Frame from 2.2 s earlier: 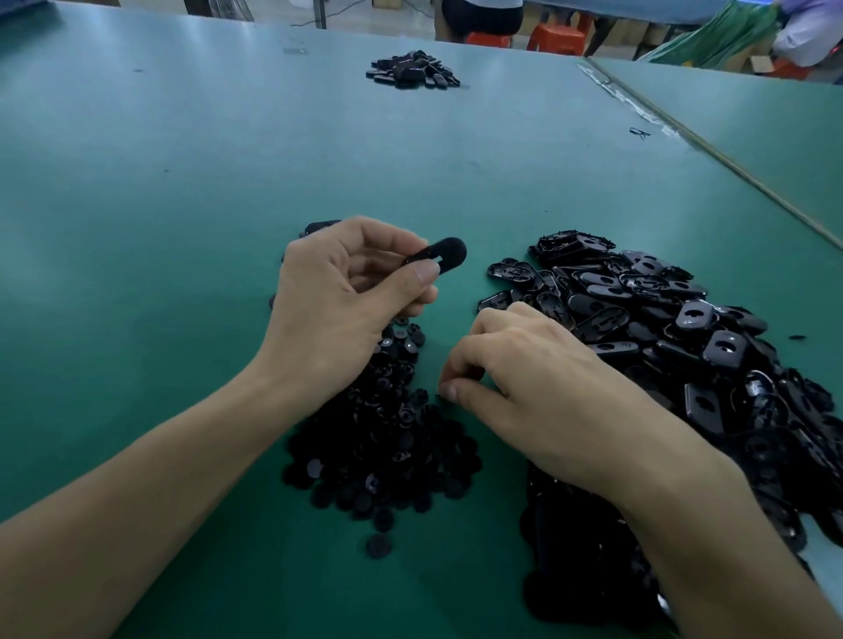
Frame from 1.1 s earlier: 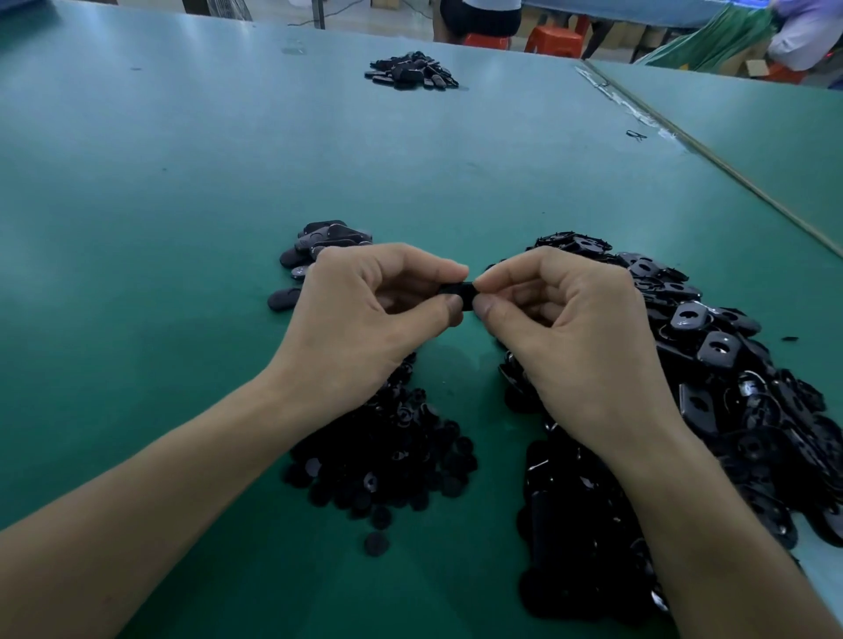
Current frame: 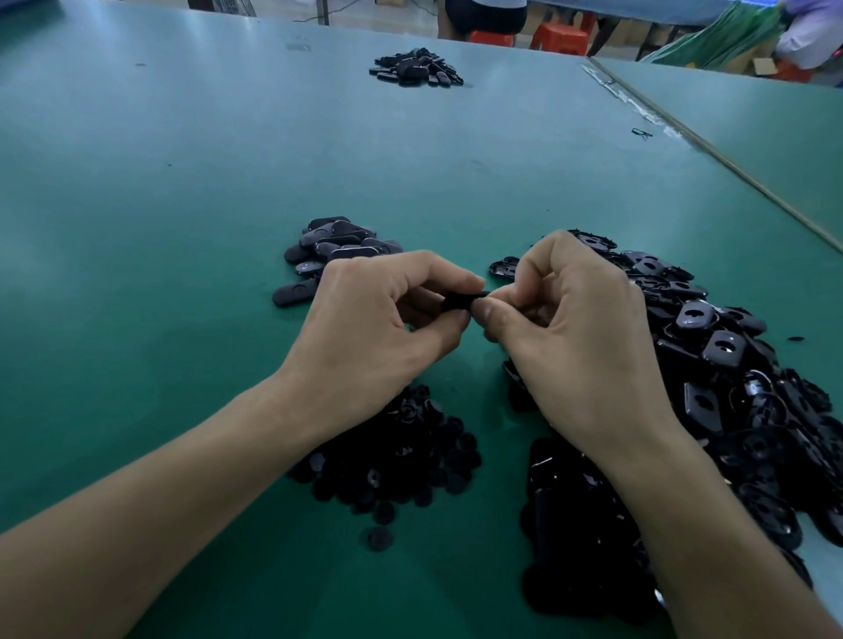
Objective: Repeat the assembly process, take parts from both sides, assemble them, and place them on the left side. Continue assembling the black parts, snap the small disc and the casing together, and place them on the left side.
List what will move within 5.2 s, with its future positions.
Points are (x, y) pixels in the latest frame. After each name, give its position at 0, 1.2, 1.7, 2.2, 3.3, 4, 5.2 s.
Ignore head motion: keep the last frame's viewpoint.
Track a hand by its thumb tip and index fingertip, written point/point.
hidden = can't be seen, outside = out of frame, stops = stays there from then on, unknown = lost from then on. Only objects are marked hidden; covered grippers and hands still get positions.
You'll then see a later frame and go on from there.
black oval plastic casing: (462, 300) (462, 289) (461, 290) (450, 293) (342, 258) hidden hidden
black oval plastic casing: hidden hidden hidden hidden hidden (470, 298) (421, 263)
left hand: (464, 310)/(487, 280) (461, 309)/(471, 274) (460, 306)/(468, 280) (446, 293)/(450, 272) (362, 245)/(360, 234) (469, 290)/(469, 278) (412, 257)/(415, 247)
right hand: (473, 302)/(518, 303) (471, 307)/(466, 284) (472, 303)/(464, 300) (489, 294)/(471, 281) (571, 286)/(548, 259) (477, 295)/(484, 268) (407, 378)/(399, 373)

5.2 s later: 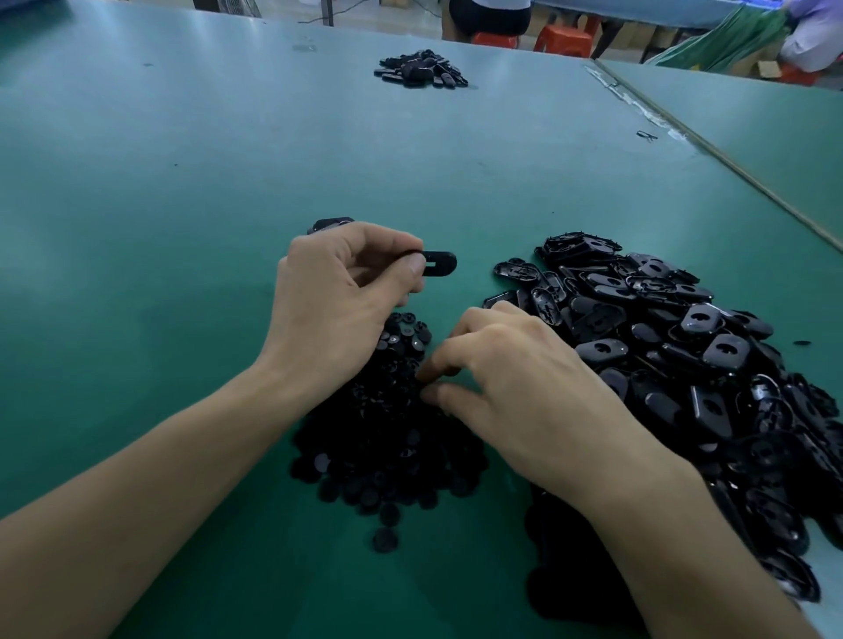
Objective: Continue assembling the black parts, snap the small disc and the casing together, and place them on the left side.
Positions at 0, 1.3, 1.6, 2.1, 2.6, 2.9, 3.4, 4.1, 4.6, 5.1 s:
black oval plastic casing: (427, 264) (459, 288) (460, 288) (461, 298) (464, 296) (435, 282) (466, 284) (462, 295) (381, 254) (363, 261)
black oval plastic casing: hidden hidden hidden hidden hidden hidden hidden hidden (545, 306) (561, 320)
small black disc: (424, 386) (475, 288) (474, 288) hidden hidden hidden hidden hidden hidden hidden
left hand: (417, 257)/(421, 248) (463, 299)/(471, 272) (468, 302)/(477, 269) (461, 307)/(480, 280) (475, 315)/(481, 289) (454, 292)/(457, 275) (466, 296)/(472, 270) (466, 306)/(465, 284) (386, 234)/(381, 231) (366, 241)/(357, 241)
right hand: (411, 379)/(404, 373) (479, 287)/(479, 283) (478, 294)/(480, 291) (480, 302)/(469, 302) (475, 300)/(492, 302) (464, 304)/(449, 290) (476, 296)/(475, 288) (475, 301)/(474, 304) (527, 317)/(549, 290) (538, 310)/(556, 314)

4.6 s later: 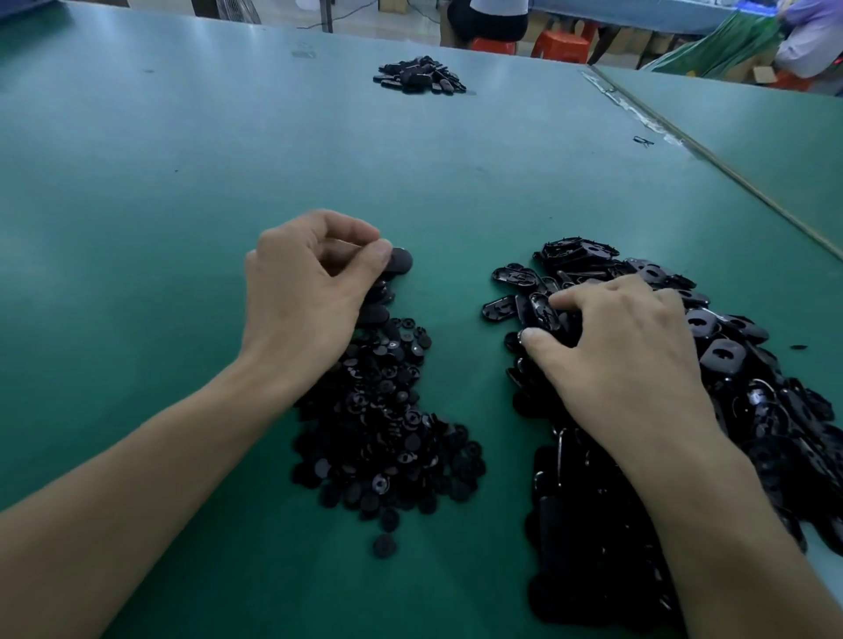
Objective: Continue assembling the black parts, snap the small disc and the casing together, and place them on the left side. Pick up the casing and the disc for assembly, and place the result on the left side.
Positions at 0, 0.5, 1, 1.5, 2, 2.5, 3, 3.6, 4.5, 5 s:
black oval plastic casing: (382, 261) (364, 268) hidden hidden hidden hidden hidden hidden hidden hidden
black oval plastic casing: (544, 312) (560, 327) (460, 303) (470, 292) (435, 272) (423, 266) (427, 271) (459, 289) (458, 309) (451, 299)
small black disc: hidden hidden hidden hidden hidden (422, 365) (437, 339) hidden hidden hidden
left hand: (386, 241)/(382, 238) (367, 248)/(358, 248) (444, 255)/(446, 243) (460, 281)/(464, 267) (422, 261)/(437, 247) (414, 255)/(422, 240) (424, 270)/(428, 248) (456, 297)/(461, 268) (454, 318)/(475, 294) (455, 302)/(467, 272)
right hand: (527, 323)/(548, 296) (537, 316)/(556, 320) (479, 299)/(469, 306) (474, 298)/(477, 290) (443, 334)/(440, 326) (426, 352)/(415, 352) (441, 333)/(434, 330) (474, 294)/(475, 288) (482, 316)/(488, 319) (467, 312)/(464, 286)

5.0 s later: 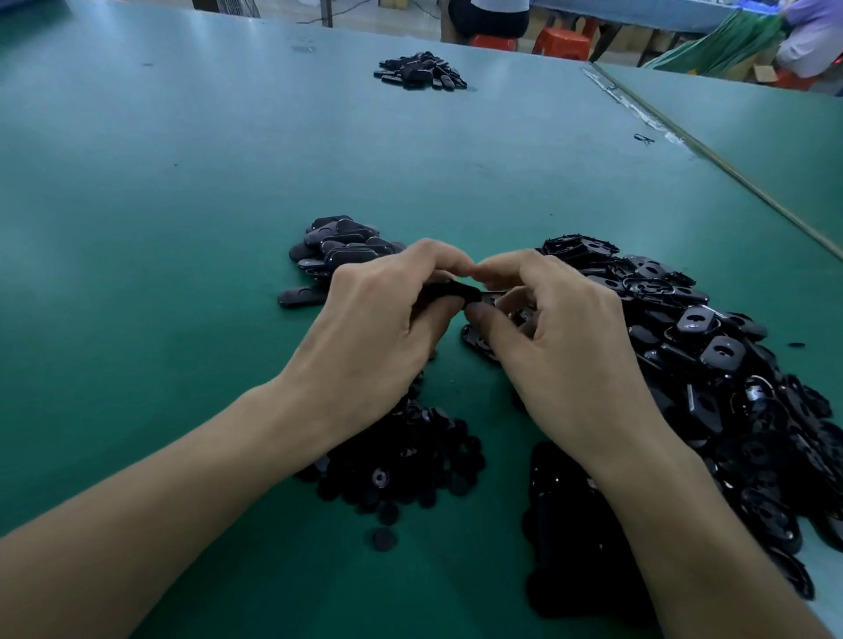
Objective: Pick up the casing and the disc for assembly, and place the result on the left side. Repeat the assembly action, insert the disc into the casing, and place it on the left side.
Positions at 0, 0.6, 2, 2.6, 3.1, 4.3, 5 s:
black oval plastic casing: (450, 291) (466, 289) (363, 254) (351, 255) hidden hidden hidden
black oval plastic casing: (482, 343) (482, 343) (488, 345) (493, 318) (471, 299) (420, 251) (425, 248)
left hand: (454, 294)/(467, 264) (471, 305)/(480, 269) (368, 239)/(373, 224) (365, 253)/(383, 227) (462, 276)/(469, 259) (411, 230)/(419, 221) (414, 237)/(418, 227)
right hand: (467, 304)/(464, 278) (476, 298)/(472, 297) (475, 340)/(456, 316) (503, 312)/(474, 285) (473, 286)/(474, 259) (419, 355)/(403, 318) (444, 343)/(432, 349)

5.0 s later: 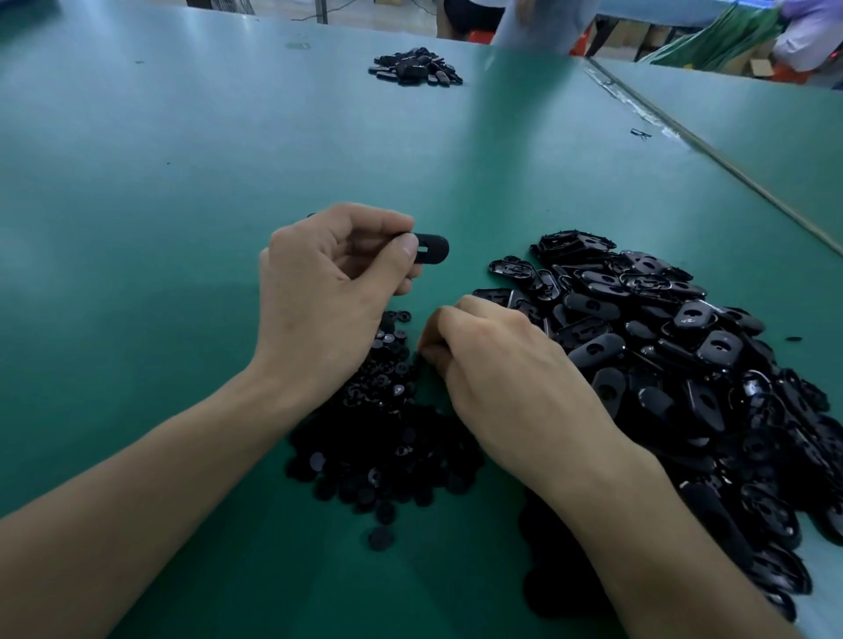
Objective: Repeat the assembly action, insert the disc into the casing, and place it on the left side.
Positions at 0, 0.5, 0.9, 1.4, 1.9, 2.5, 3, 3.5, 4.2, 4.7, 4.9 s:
black oval plastic casing: (420, 248) (435, 265) (448, 261) (459, 261) (451, 272) (455, 278) (467, 285) (467, 292) (461, 299) (455, 296) (452, 293)
small black disc: (423, 356) (457, 305) hidden hidden hidden (466, 278) hidden hidden hidden hidden hidden
left hand: (410, 236)/(414, 226) (425, 256)/(425, 250) (446, 259)/(441, 256) (449, 261)/(447, 256) (443, 273)/(441, 262) (463, 295)/(472, 264) (464, 299)/(481, 275) (460, 301)/(482, 276) (459, 315)/(469, 291) (462, 306)/(464, 289) (466, 298)/(464, 289)
right hand: (441, 343)/(429, 349) (465, 290)/(464, 310) (459, 281)/(457, 300) (443, 293)/(440, 289) (481, 269)/(461, 257) (470, 281)/(467, 275) (475, 288)/(513, 276) (473, 291)/(517, 292) (471, 301)/(525, 283) (465, 294)/(495, 304) (468, 294)/(482, 295)

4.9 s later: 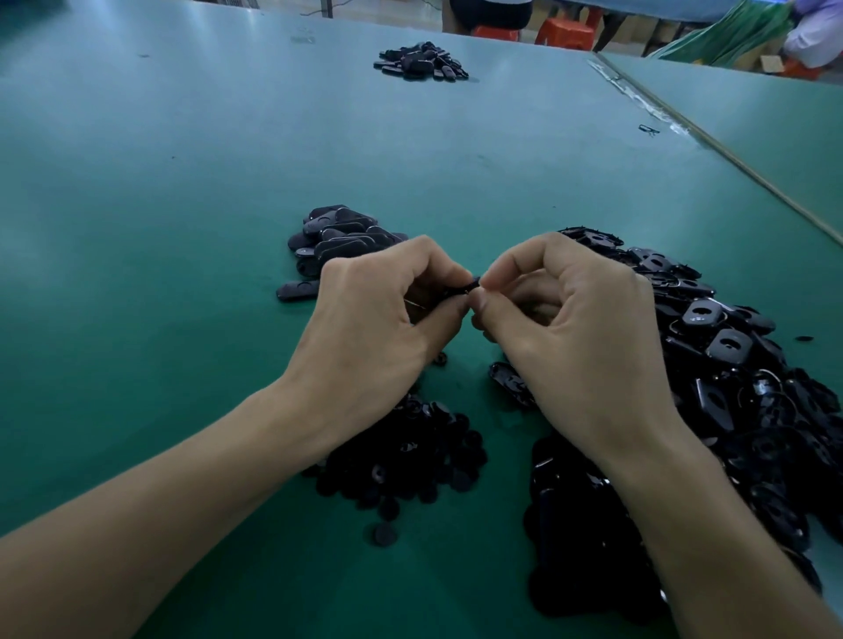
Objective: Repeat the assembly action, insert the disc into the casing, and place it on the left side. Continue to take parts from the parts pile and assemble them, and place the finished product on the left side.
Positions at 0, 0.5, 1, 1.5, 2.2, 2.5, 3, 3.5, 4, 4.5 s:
black oval plastic casing: (456, 290) (466, 275) (474, 293) (457, 288) (344, 250) (331, 241) hidden hidden hidden hidden
black oval plastic casing: hidden hidden hidden hidden (536, 324) (523, 306) (473, 274) (467, 273) (424, 235) (384, 211)
left hand: (469, 295)/(467, 285) (463, 285)/(470, 262) (471, 303)/(475, 287) (449, 288)/(455, 276) (361, 234)/(360, 239) (359, 230)/(353, 213) (451, 251)/(462, 262) (466, 263)/(469, 235) (431, 238)/(438, 195) (392, 208)/(397, 166)
right hand: (471, 291)/(485, 291) (479, 283)/(471, 259) (482, 298)/(484, 296) (487, 280)/(479, 272) (512, 323)/(501, 304) (531, 287)/(513, 276) (500, 258)/(482, 246) (477, 267)/(483, 264) (465, 297)/(454, 287) (416, 353)/(411, 335)

